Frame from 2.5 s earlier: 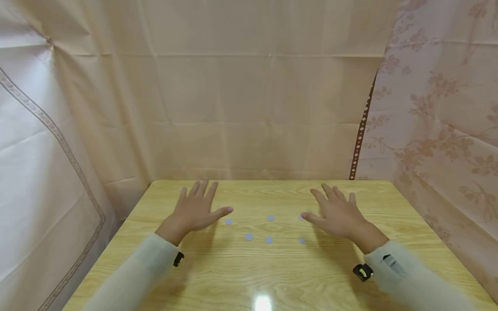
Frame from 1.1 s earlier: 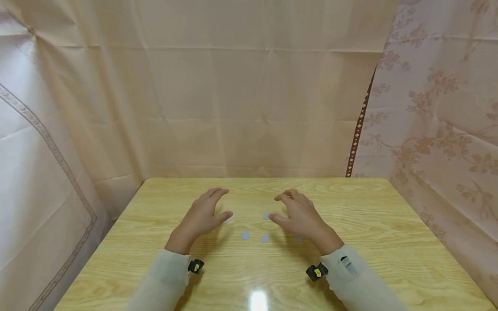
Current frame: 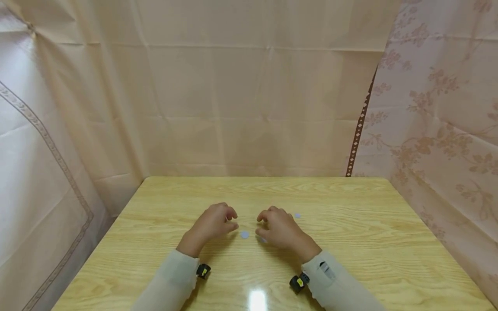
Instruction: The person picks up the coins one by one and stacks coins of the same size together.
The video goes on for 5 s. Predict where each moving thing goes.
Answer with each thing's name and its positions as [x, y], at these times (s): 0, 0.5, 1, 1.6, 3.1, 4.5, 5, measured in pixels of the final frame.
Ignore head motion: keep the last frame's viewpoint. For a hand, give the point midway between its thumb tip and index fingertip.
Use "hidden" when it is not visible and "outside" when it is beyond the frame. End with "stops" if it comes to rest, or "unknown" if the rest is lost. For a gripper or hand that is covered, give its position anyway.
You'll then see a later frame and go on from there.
left hand: [238, 223] [239, 233] [241, 235] [243, 237] [244, 236] [247, 238] [248, 240]
right hand: [257, 227] [251, 233] [250, 234] [249, 237] [247, 236] [250, 237] [252, 240]

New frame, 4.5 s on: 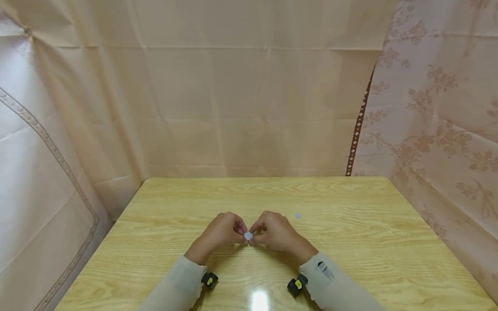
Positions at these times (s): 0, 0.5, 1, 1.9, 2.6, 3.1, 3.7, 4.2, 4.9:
small silver coin: [248, 236] [250, 238] [252, 243] [252, 254] stops
left hand: [247, 239] [248, 241] [250, 246] [249, 257] stops
right hand: [250, 238] [252, 240] [254, 246] [255, 256] stops

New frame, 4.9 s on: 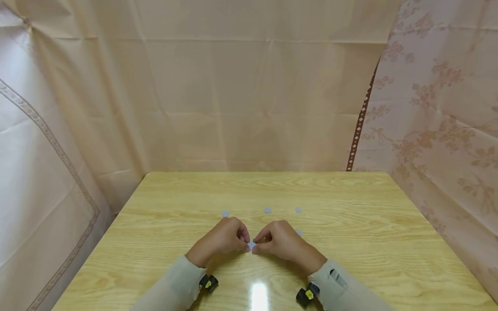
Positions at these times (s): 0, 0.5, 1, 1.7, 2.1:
left hand: [249, 247] [249, 247] [249, 248] [245, 234] [237, 211]

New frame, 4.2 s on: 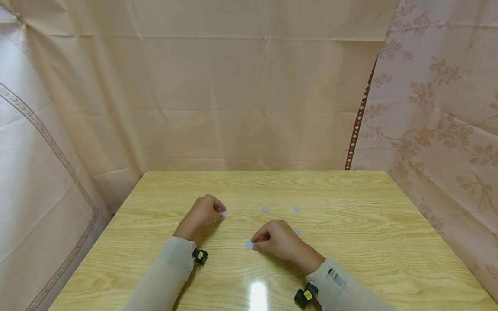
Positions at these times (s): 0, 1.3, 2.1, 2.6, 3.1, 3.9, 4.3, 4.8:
small silver coin: [224, 213] [225, 215] [225, 216] [225, 216] [230, 217] [237, 223] [240, 227] [242, 228]
left hand: [226, 215] [228, 217] [227, 218] [227, 218] [232, 219] [239, 223] [242, 229] [243, 231]

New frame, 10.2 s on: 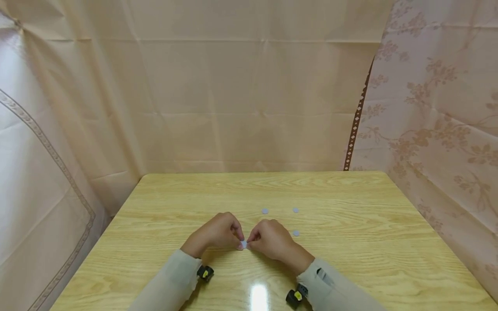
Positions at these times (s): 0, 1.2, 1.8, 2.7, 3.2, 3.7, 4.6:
right hand: [248, 245] [244, 244] [256, 231] [264, 226] [263, 230] [263, 235] [263, 236]

